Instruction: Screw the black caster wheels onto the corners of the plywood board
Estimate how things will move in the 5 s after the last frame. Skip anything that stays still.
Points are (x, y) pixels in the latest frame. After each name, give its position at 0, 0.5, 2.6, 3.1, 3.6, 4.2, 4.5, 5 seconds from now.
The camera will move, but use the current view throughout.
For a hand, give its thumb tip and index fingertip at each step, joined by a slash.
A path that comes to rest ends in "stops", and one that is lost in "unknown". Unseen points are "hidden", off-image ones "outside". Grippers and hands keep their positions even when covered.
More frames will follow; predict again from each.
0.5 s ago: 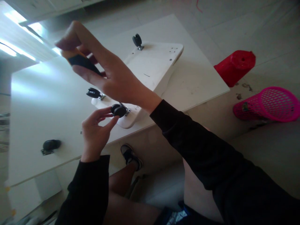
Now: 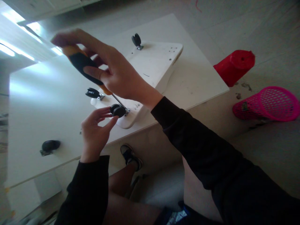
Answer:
yellow and black screwdriver: (91, 74) (90, 76) (103, 65) (125, 59) (149, 52) (153, 62) (160, 70) (158, 69)
left hand: (119, 116)/(113, 110) (118, 116)/(112, 109) (119, 116)/(113, 110) (118, 116)/(111, 107) (116, 119)/(104, 106) (73, 134)/(73, 135) (84, 135)/(84, 135) (90, 132)/(92, 130)
right hand: (91, 69)/(63, 37) (88, 73)/(63, 42) (82, 71)/(82, 35) unknown

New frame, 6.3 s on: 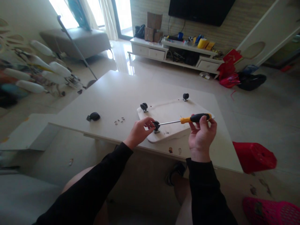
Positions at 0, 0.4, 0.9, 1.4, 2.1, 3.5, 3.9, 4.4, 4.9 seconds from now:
yellow and black screwdriver: (189, 119) (185, 120) (183, 122) (184, 121) (187, 119) (167, 115) (164, 115) stops
small metal screw: (154, 126) (154, 127) (153, 128) (155, 128) (163, 132) (156, 132) (154, 133) stops
right hand: (204, 114)/(208, 118) (198, 114)/(202, 117) (192, 114)/(203, 118) (191, 116)/(205, 116) (192, 116)/(208, 109) (166, 111)/(174, 100) (163, 110)/(169, 102) (167, 108)/(171, 99) (163, 110)/(169, 99)

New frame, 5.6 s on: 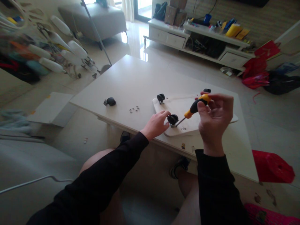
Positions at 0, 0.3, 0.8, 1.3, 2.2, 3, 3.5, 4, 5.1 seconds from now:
yellow and black screwdriver: (192, 111) (192, 110) (189, 109) (189, 109) (190, 110) (190, 109) (193, 111) (203, 108) (199, 110)
right hand: (196, 103)/(206, 96) (202, 103)/(205, 93) (194, 103)/(198, 91) (193, 103)/(199, 91) (196, 103)/(203, 95) (194, 103)/(201, 92) (196, 104)/(209, 97) (209, 100)/(227, 90) (203, 103)/(218, 96)

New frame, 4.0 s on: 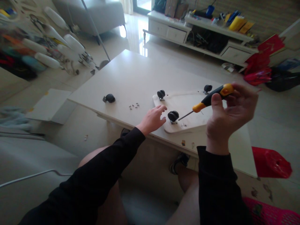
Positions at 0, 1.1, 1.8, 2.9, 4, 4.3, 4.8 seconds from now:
yellow and black screwdriver: (204, 104) (200, 106) (197, 108) (208, 109) (219, 114) (222, 115) (225, 114)
left hand: (163, 118)/(167, 112) (163, 117)/(166, 112) (163, 117)/(166, 112) (169, 121)/(171, 113) (136, 103)/(137, 103) (131, 109)/(133, 108) (140, 108)/(141, 108)
right hand: (212, 95)/(230, 85) (205, 99)/(221, 91) (203, 99)/(218, 92) (217, 100)/(232, 96) (233, 108)/(251, 105) (236, 109)/(253, 107) (243, 109)/(256, 108)

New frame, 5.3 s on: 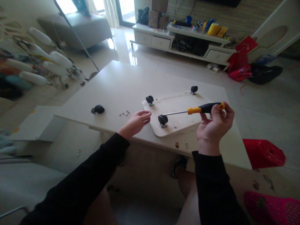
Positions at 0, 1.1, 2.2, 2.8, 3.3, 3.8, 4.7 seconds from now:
yellow and black screwdriver: (199, 109) (191, 110) (195, 110) (168, 107) (165, 108) (162, 106) (159, 106)
small metal screw: (151, 113) (156, 114) (160, 124) (157, 124) (156, 125) (154, 125) (153, 125)
left hand: (153, 114)/(149, 114) (159, 115)/(156, 114) (155, 114)/(156, 115) (158, 112)/(162, 113) (159, 113)/(162, 115) (158, 114)/(162, 114) (164, 116)/(163, 116)
right hand: (215, 105)/(222, 104) (203, 105)/(213, 106) (205, 105)/(223, 96) (168, 104)/(176, 88) (165, 104)/(173, 88) (159, 99)/(168, 88) (159, 100)/(165, 90)

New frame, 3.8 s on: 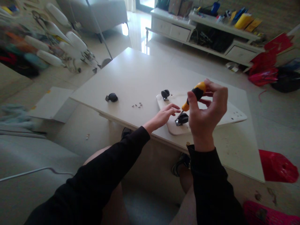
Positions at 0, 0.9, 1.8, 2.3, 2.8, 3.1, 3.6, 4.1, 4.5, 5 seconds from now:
yellow and black screwdriver: (189, 103) (186, 102) (187, 102) (186, 102) (187, 104) (187, 105) (186, 105) stops
left hand: (176, 111)/(180, 111) (183, 113)/(182, 113) (184, 114)/(184, 114) (182, 114)/(183, 114) (183, 116)/(182, 115) (181, 116)/(183, 116) (181, 116)/(182, 117) (181, 117)/(181, 116) (180, 115)/(183, 116) (182, 115)/(180, 116)
right hand: (188, 94)/(200, 82) (188, 96)/(198, 85) (184, 94)/(197, 83) (187, 95)/(198, 83) (191, 98)/(200, 88) (187, 97)/(203, 90) (189, 96)/(201, 92) (190, 97)/(199, 89) (186, 95)/(198, 86) (188, 95)/(195, 84)

